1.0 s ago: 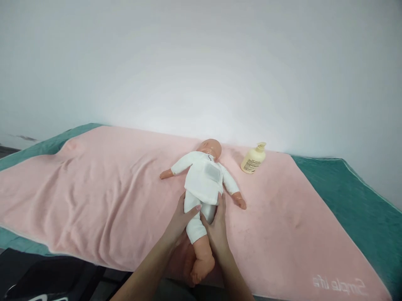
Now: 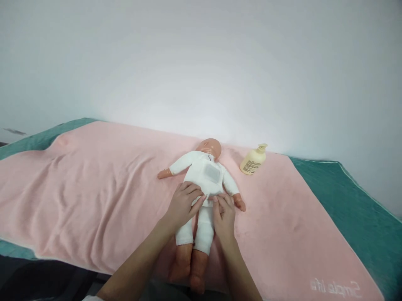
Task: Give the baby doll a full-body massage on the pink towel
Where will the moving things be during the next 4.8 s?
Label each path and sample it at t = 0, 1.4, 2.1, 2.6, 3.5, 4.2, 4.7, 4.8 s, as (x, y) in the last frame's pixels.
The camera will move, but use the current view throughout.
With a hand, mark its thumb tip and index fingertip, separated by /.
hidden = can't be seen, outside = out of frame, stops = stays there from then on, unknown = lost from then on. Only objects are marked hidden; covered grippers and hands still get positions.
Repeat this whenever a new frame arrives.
left hand: (203, 196)/(205, 199) (201, 183)/(201, 187) (202, 183)/(202, 185) (207, 163)/(207, 166) (205, 166)/(204, 169) (205, 167)/(204, 168) (204, 166)/(205, 164) (204, 167)/(205, 164)
right hand: (215, 197)/(209, 200) (212, 188)/(206, 190) (212, 185)/(207, 187) (216, 164)/(211, 169) (210, 167)/(206, 171) (209, 168)/(205, 167) (208, 168)/(206, 163) (208, 168)/(205, 163)

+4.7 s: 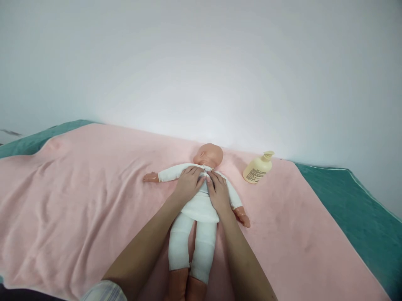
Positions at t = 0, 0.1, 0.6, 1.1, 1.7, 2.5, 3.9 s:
left hand: (204, 176)/(205, 172) (204, 176)/(205, 173) (201, 187)/(200, 194) (202, 215)/(195, 208) (204, 208)/(200, 208) (206, 198)/(203, 200) (203, 174)/(205, 176)
right hand: (209, 178)/(206, 171) (208, 178)/(206, 171) (220, 191)/(210, 188) (211, 206)/(203, 213) (212, 201)/(203, 206) (214, 198)/(206, 198) (213, 177)/(208, 178)

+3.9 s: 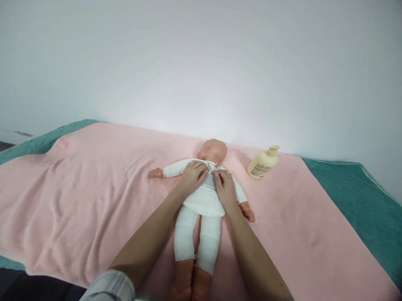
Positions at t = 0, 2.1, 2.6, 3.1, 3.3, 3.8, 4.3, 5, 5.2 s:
right hand: (217, 172)/(212, 174) (213, 204)/(207, 213) (216, 199)/(209, 205) (219, 196)/(211, 198) (217, 195)/(209, 198) (218, 195)/(211, 191) (222, 175)/(216, 176) (215, 173)/(211, 172) (215, 173)/(210, 173)

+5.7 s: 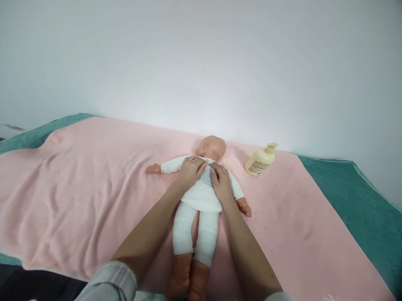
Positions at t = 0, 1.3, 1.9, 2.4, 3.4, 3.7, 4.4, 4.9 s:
left hand: (206, 163)/(207, 164) (205, 175)/(207, 177) (198, 214)/(200, 206) (200, 206)/(202, 197) (201, 188)/(203, 188) (203, 186)/(203, 187) (205, 167)/(207, 169) (205, 167)/(208, 168)
right hand: (213, 170)/(209, 164) (222, 184)/(214, 180) (209, 200)/(202, 205) (215, 195)/(206, 196) (216, 193)/(210, 188) (215, 191)/(208, 187) (215, 167)/(209, 169) (213, 172)/(210, 167)

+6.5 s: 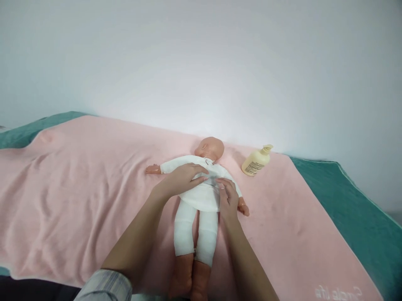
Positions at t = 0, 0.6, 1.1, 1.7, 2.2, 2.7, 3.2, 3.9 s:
left hand: (208, 177)/(210, 175) (206, 220)/(204, 207) (209, 206)/(206, 199) (207, 196)/(204, 194) (204, 189)/(205, 189) (211, 181)/(207, 186) (207, 167)/(207, 169) (207, 169)/(207, 168)
right hand: (221, 184)/(215, 180) (213, 203)/(205, 207) (215, 198)/(207, 198) (216, 196)/(208, 193) (215, 195)/(210, 189) (215, 185)/(209, 187) (214, 166)/(210, 171) (213, 169)/(208, 169)

